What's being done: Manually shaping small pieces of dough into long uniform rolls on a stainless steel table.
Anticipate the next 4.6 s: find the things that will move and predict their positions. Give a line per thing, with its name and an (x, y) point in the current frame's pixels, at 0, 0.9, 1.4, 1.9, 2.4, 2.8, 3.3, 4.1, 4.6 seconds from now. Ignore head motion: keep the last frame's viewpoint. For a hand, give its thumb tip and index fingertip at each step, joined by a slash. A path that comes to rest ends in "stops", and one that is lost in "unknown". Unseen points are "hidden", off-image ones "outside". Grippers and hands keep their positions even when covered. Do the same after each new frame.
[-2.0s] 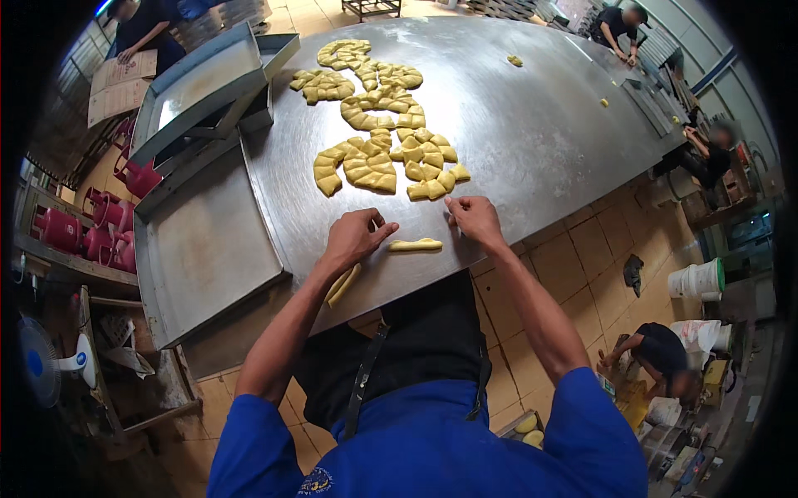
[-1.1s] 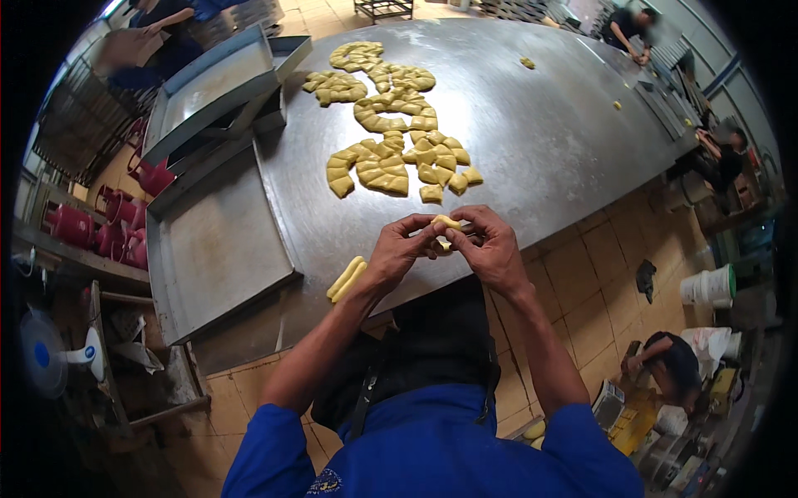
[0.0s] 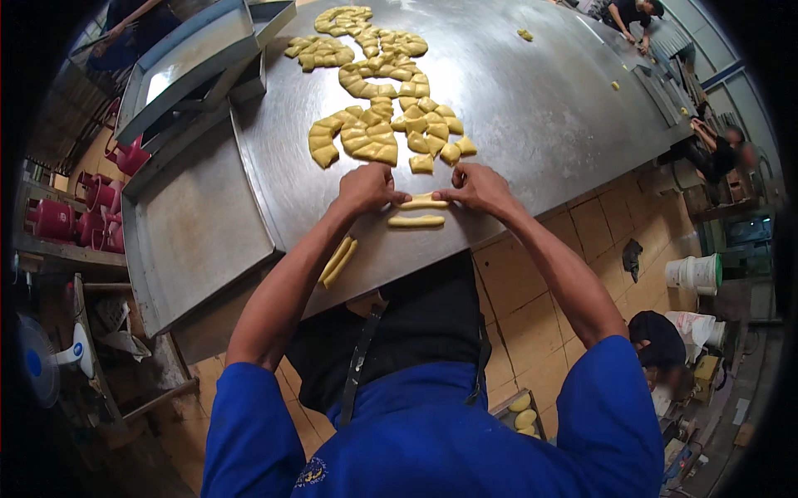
left hand: (407, 200)/(384, 194) (418, 194)/(385, 195) (418, 191)/(383, 191) (409, 189)/(375, 191) (410, 215)/(370, 210) (411, 215)/(374, 211) (397, 201)/(403, 184) (402, 230)/(402, 209) (402, 201)/(394, 180)
right hand: (434, 198)/(462, 191) (427, 193)/(451, 191) (424, 189)/(447, 189) (422, 189)/(449, 189) (425, 216)/(457, 213) (421, 215)/(452, 208) (438, 198)/(444, 184) (448, 223)/(439, 211) (416, 160)/(431, 163)

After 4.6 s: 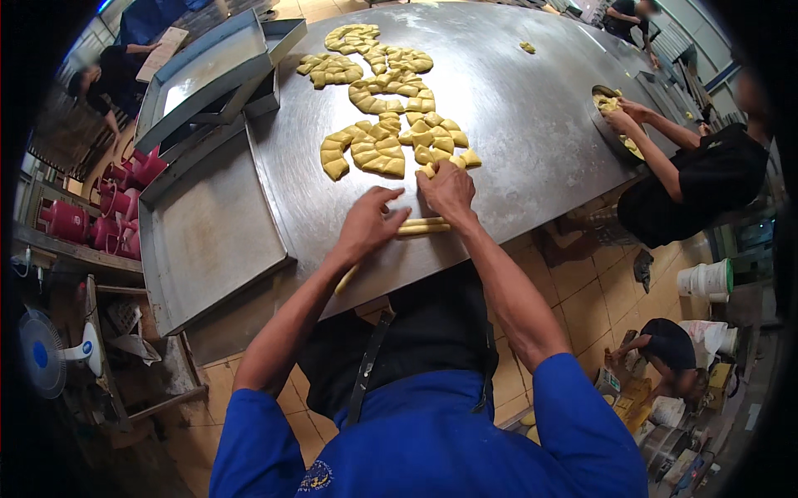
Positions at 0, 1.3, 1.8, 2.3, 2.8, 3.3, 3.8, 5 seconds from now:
yellow dough piece: (426, 172) (427, 202) (427, 204) (425, 202) (426, 200) (426, 199) (431, 210) (426, 198)
left hand: (407, 212)/(400, 191) (412, 206)/(389, 205) (424, 200)/(391, 200) (429, 201)/(393, 200) (427, 196)/(391, 198) (426, 192)/(392, 195) (429, 204)/(399, 203) (406, 204)/(410, 188)
right hand: (421, 172)/(435, 176) (432, 204)/(457, 198) (434, 200)/(457, 197) (433, 198)/(457, 196) (433, 192)/(456, 194) (431, 192)/(456, 192) (436, 199)/(462, 199) (443, 202)/(444, 193)

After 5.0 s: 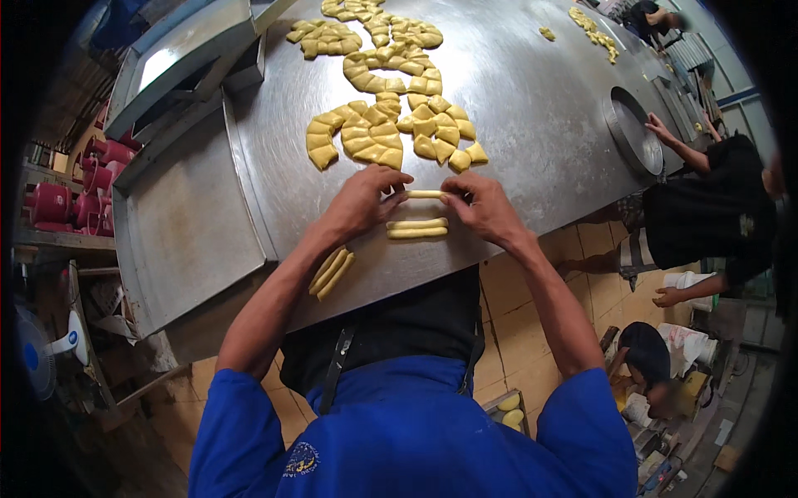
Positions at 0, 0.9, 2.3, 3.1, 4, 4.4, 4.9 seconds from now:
yellow dough roll: (418, 233) (425, 233) (313, 235) stops
yellow dough piece: (418, 224) (424, 226) (306, 233) stops
yellow dough piece: (424, 194) (427, 218) (298, 232) stops
yellow dough piece: (323, 157) (323, 157) (332, 183) (398, 224) (417, 230) stops
left hand: (401, 201)/(407, 182) (404, 244)/(403, 219) (356, 216)/(355, 199) (385, 222)/(397, 213) (412, 231)/(404, 231) (404, 226)/(381, 213) (414, 221)/(381, 217)
right hand: (443, 202)/(444, 191) (435, 232)/(435, 214) (371, 215)/(380, 193) (396, 240)/(396, 211) (419, 234)/(428, 226) (433, 227)/(458, 218) (443, 227)/(447, 219)

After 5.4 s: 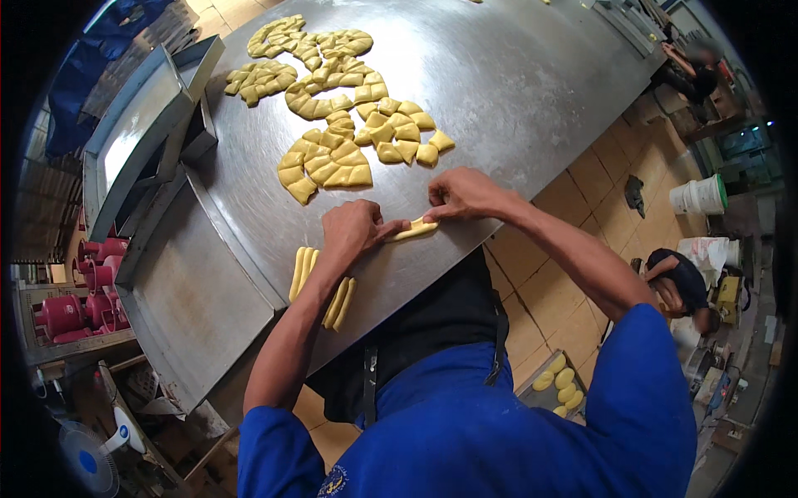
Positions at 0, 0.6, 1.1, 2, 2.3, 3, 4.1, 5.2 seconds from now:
yellow dough piece: (426, 154) (426, 154) (426, 154) (426, 154) (426, 154) (451, 204) (412, 202) (403, 204)
left hand: (411, 234)/(371, 234) (413, 232)/(371, 232) (407, 230)/(366, 232) (401, 222)/(361, 227) (396, 219)/(359, 221) (406, 213)/(401, 207) (404, 198)/(386, 206) (397, 201)/(367, 205)
right hand: (427, 225)/(444, 209) (422, 223)/(443, 206) (417, 221)/(440, 207) (412, 215)/(439, 204) (411, 207)/(435, 204) (452, 214)/(453, 196) (410, 198)/(421, 187) (410, 199)/(431, 184)

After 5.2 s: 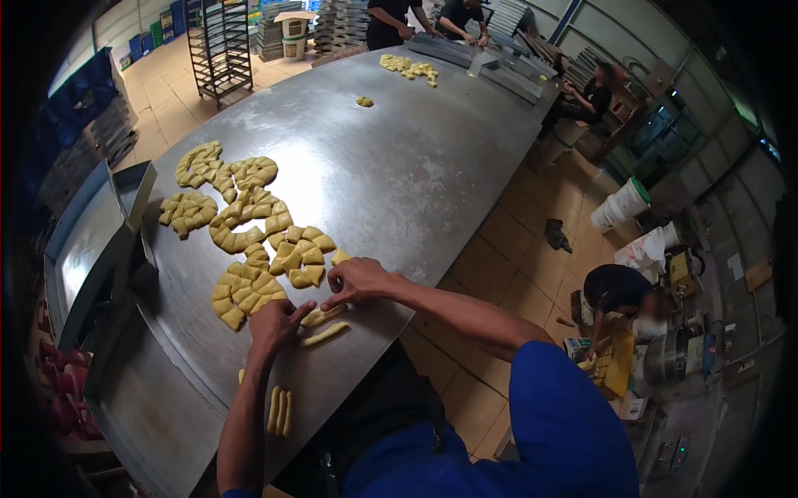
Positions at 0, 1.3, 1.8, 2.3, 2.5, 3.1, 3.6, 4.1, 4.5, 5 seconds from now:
left hand: (315, 314)/(292, 321) (317, 306)/(291, 320) (316, 305)/(288, 318) (320, 329)/(292, 342) (319, 330)/(289, 340) (311, 326)/(287, 341) (306, 304)/(284, 321) (311, 304)/(282, 322) (305, 317)/(297, 297) (303, 337)/(305, 323)
right hand: (326, 311)/(342, 293) (324, 299)/(345, 287) (322, 299)/(344, 284) (333, 318)/(360, 303) (333, 319)/(359, 303) (331, 314)/(357, 305) (325, 291)/(351, 279) (323, 293)/(348, 279) (338, 297)/(336, 284) (343, 312)/(339, 307)

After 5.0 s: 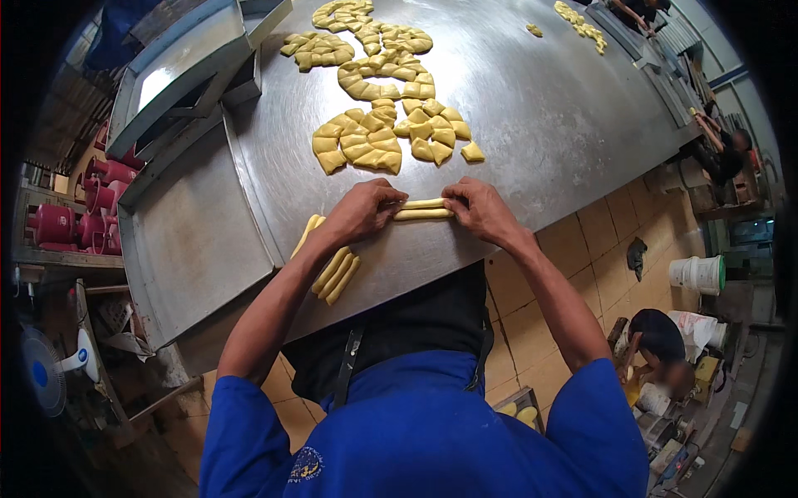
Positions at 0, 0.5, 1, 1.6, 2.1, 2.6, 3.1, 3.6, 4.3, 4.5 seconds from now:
yellow dough piece: (473, 152) (473, 152) (478, 159) (436, 199) (424, 264) (423, 256) (428, 259) (427, 254) stops
left hand: (396, 212)/(404, 199) (419, 225)/(420, 203) (417, 188)/(410, 177) (430, 198)/(436, 196) (421, 263)/(408, 260) (406, 256)/(383, 249) (420, 257)/(382, 251) (418, 250)/(382, 245) stops
right hand: (449, 206)/(446, 199) (454, 203)/(458, 189) (470, 162)/(477, 160) (443, 199)/(444, 188) (427, 262)/(431, 260) (440, 256)/(462, 251) (433, 252)/(458, 249) (431, 249)/(458, 246) (429, 245)/(453, 241) (427, 245)/(451, 239)

